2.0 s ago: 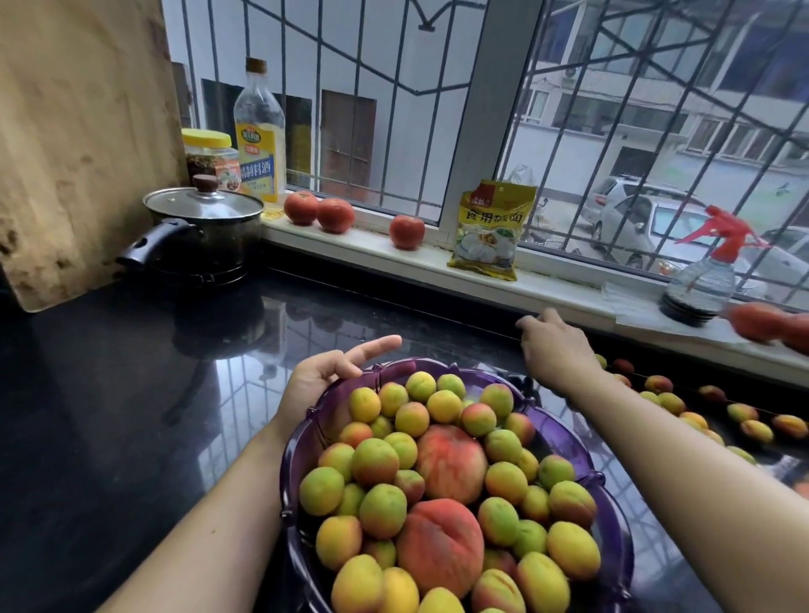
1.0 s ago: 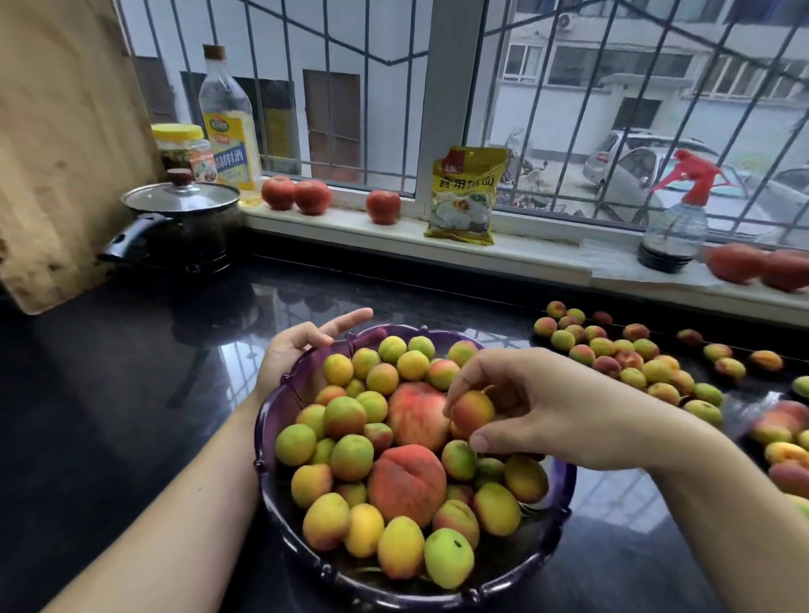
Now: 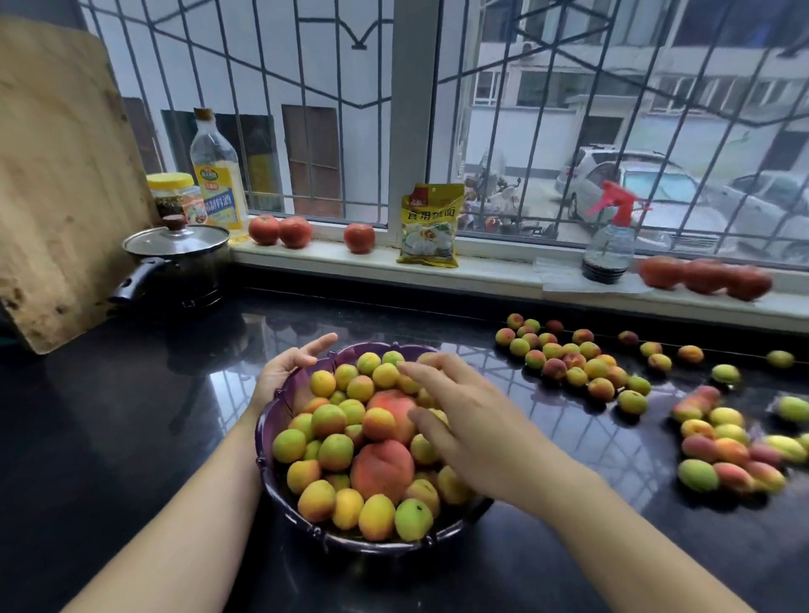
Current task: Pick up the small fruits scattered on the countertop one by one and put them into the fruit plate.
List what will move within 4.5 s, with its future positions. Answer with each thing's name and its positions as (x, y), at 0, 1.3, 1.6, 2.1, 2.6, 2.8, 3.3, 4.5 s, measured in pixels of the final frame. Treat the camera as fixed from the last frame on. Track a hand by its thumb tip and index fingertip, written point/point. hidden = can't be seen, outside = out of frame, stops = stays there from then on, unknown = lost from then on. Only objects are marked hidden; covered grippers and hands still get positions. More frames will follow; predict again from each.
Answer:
purple fruit bowl: (377, 446) (523, 476) (517, 477) (506, 467) (527, 471) (525, 470) (530, 478) (529, 480)
dark green apricot: hidden (613, 469) (555, 515) (560, 524) stops
red and green apricot: hidden outside outside outside outside (785, 524) (647, 447) (568, 486)
left hand: (329, 361)/(337, 337) (410, 434)/(421, 396) (407, 431)/(418, 396) (407, 431)/(418, 395) (415, 429)/(424, 388) (417, 433)/(421, 390) (417, 434)/(430, 394) (420, 435)/(430, 394)
right hand: (408, 405)/(393, 359) (601, 493)/(588, 446) (542, 527)/(538, 490) (600, 499)/(588, 455) outside outside (639, 450)/(608, 415) (553, 466)/(561, 464)

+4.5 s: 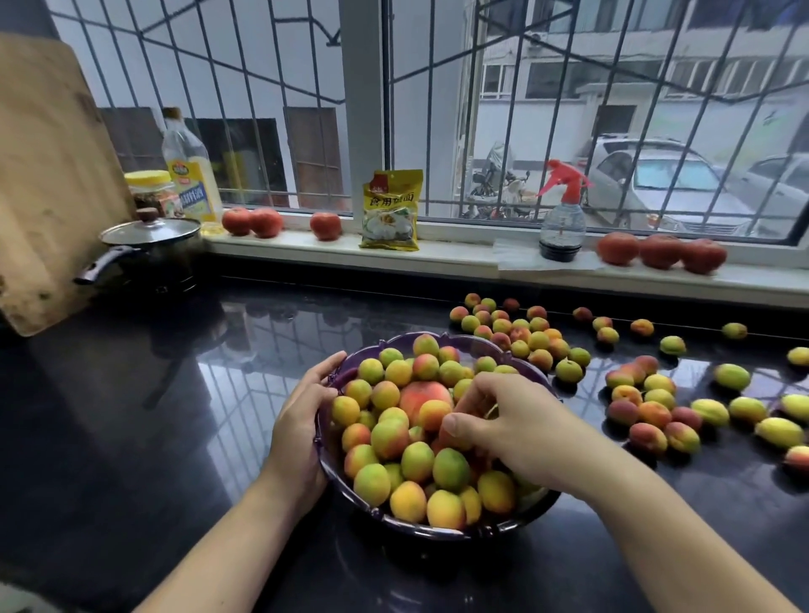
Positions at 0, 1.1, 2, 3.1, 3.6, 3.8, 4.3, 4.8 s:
light green apricot: hidden hidden hidden hidden (575, 387) (556, 391) (501, 434) (496, 432)
right hand: (438, 413)/(450, 413) (641, 424)/(649, 411) (459, 399)/(460, 379) (661, 432)/(680, 408) (554, 397)/(559, 368) (544, 410)/(540, 367) (485, 450)/(492, 415) (476, 448)/(494, 424)

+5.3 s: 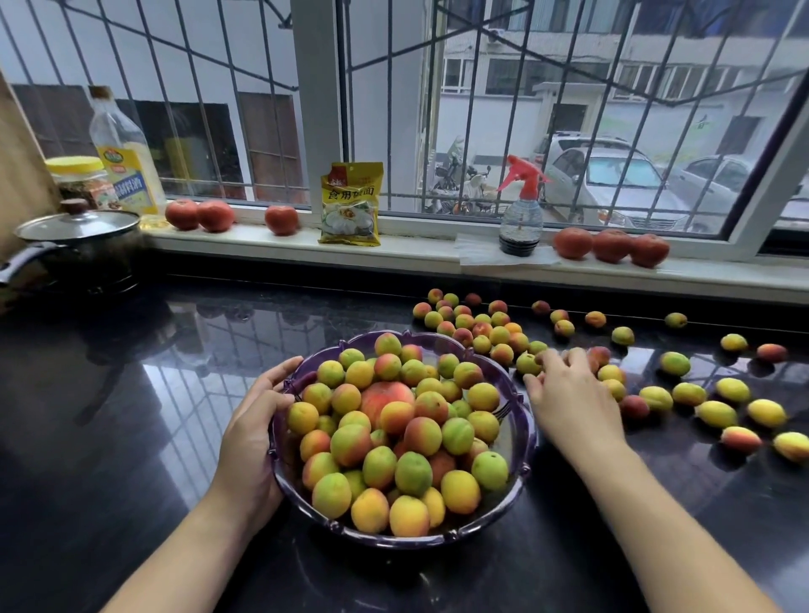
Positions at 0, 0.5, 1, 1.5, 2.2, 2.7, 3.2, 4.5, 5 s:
green apricot with red patch: (552, 380) (555, 377) (469, 442) (451, 458) (398, 462) stops
yellow-orange apricot: (612, 391) (612, 391) (612, 391) (612, 391) hidden hidden (592, 386) hidden hidden
left hand: (293, 399)/(306, 363) (293, 399)/(306, 364) (293, 398)/(306, 364) (293, 399)/(306, 364) (293, 398)/(307, 363) (291, 399)/(305, 365) (286, 402)/(303, 366) (311, 347)/(335, 335) (309, 350)/(336, 333)
right hand: (527, 376)/(540, 365) (542, 378)/(552, 357) (463, 468)/(455, 430) (443, 477)/(445, 447) (583, 382)/(585, 368) (589, 409)/(593, 390) (583, 383)/(595, 365) (524, 363)/(519, 370) (561, 389)/(570, 353)

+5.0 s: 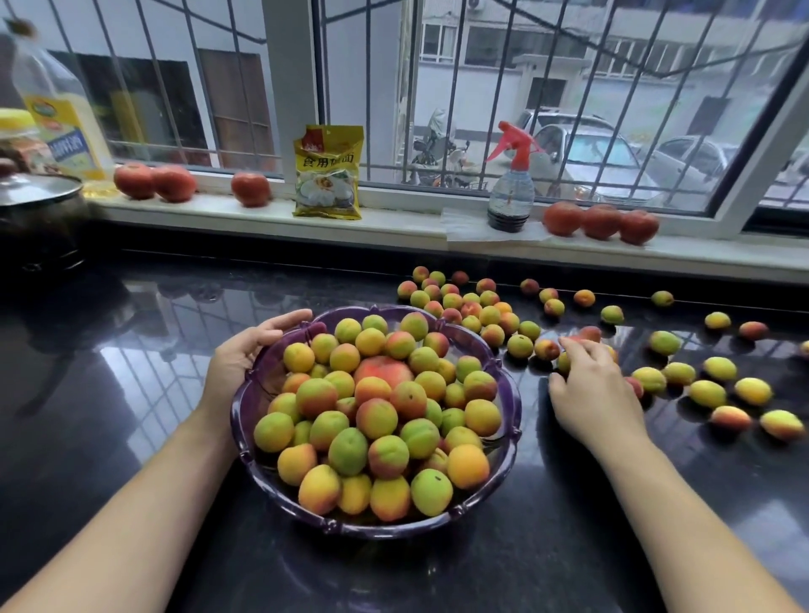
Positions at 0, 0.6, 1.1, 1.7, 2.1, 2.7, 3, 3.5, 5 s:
purple fruit bowl: (377, 420) (376, 422) (376, 422) (377, 423) (376, 422) (375, 423) (375, 422) (378, 424) (334, 413)
yellow-green apricot: (564, 361) (565, 343) (482, 422) (486, 429) (456, 401) (443, 400) stops
dark red apricot: (633, 388) (633, 388) (633, 388) (633, 388) (633, 388) (595, 365) (576, 353) (543, 333) (407, 355)
left hand: (286, 335)/(315, 316) (283, 336)/(313, 317) (283, 334)/(315, 317) (282, 335)/(314, 316) (283, 334)/(316, 318) (287, 337)/(318, 316) (287, 335)/(316, 317) (283, 335)/(316, 317) (245, 316)/(283, 294)
right hand: (555, 371)/(564, 334) (552, 343)/(561, 334) (479, 435)/(475, 407) (482, 444)/(458, 405) (442, 413)/(442, 380) (617, 388)/(634, 377) (624, 396)/(631, 383) (535, 343)/(524, 311) (438, 298)/(423, 294)

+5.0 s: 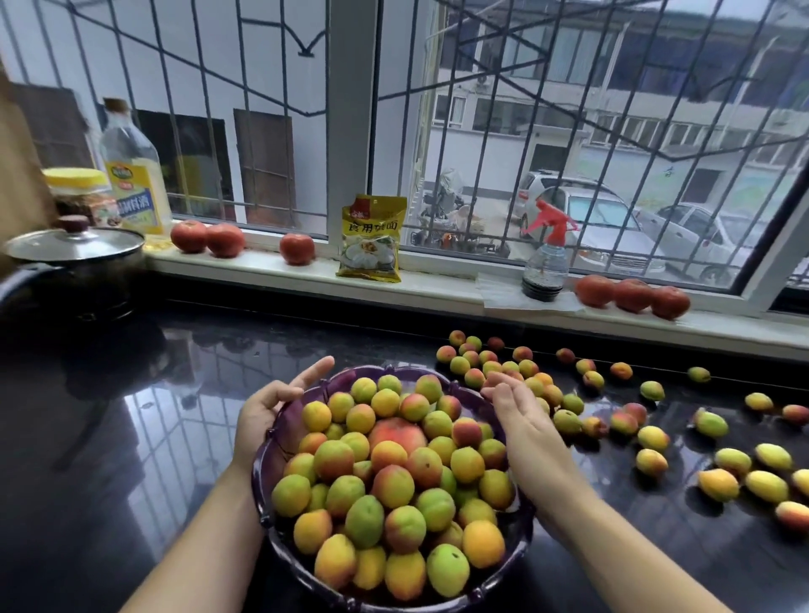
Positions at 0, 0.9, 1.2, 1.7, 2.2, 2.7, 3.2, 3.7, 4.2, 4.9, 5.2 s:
purple fruit bowl: (394, 493) (406, 470) (402, 471) (403, 498) (404, 496) (404, 494) (339, 427) (336, 408) (337, 413) (383, 417) (384, 418)
small yellow apricot: hidden hidden (398, 309) (379, 392) (368, 399) (361, 417) (332, 381) stops
small red-green apricot: hidden hidden hidden hidden hidden hidden hidden hidden hidden (393, 336) (418, 330)
left hand: (314, 387)/(339, 361) (329, 376)/(354, 388) (332, 375)/(340, 390) (332, 373)/(353, 386) (332, 380)/(361, 395) (323, 397)/(364, 369) (260, 383)/(275, 344) (249, 364)/(261, 348) (246, 365)/(264, 344) (282, 374)/(301, 347) (284, 370)/(302, 347)
right hand: (502, 378)/(481, 370) (434, 355)/(432, 350) (421, 322)/(413, 297) (370, 404)/(371, 387) (374, 408)/(349, 394) (372, 424)/(350, 414) (484, 351)/(471, 351) (438, 393)/(442, 372) (454, 385)/(449, 355) (383, 352)/(370, 330) (412, 335)/(412, 310)

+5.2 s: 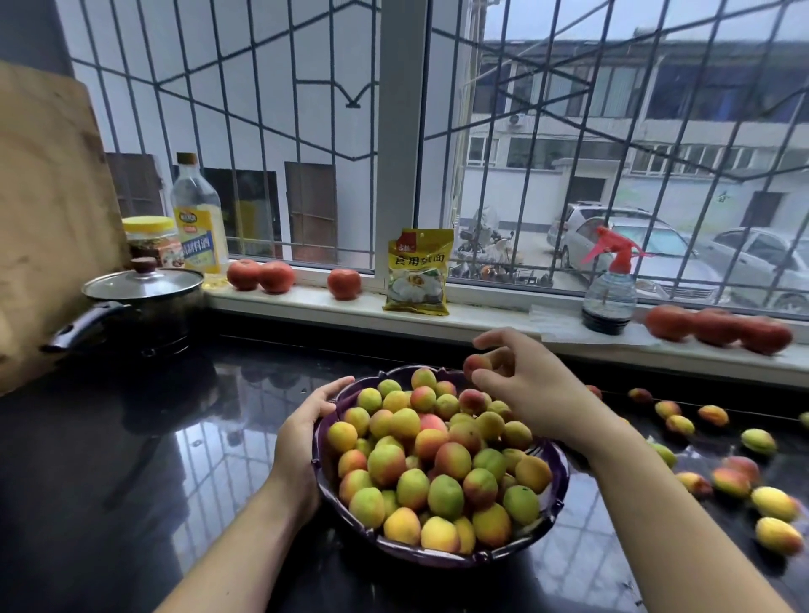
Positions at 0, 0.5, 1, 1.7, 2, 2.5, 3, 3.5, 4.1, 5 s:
small red-green apricot: (477, 367) (461, 391) (445, 405) (447, 414) stops
small yellow-green apricot: hidden hidden hidden hidden hidden hidden (491, 355) (483, 363) (464, 383) (465, 387)
right hand: (471, 372)/(469, 345) (465, 387)/(440, 377) (441, 397)/(424, 383) (549, 375)/(535, 370) (503, 381)/(504, 369) (499, 378)/(497, 360) (475, 360)/(476, 349) (476, 361)/(466, 344) (463, 367)/(458, 367) (540, 391)/(533, 394)

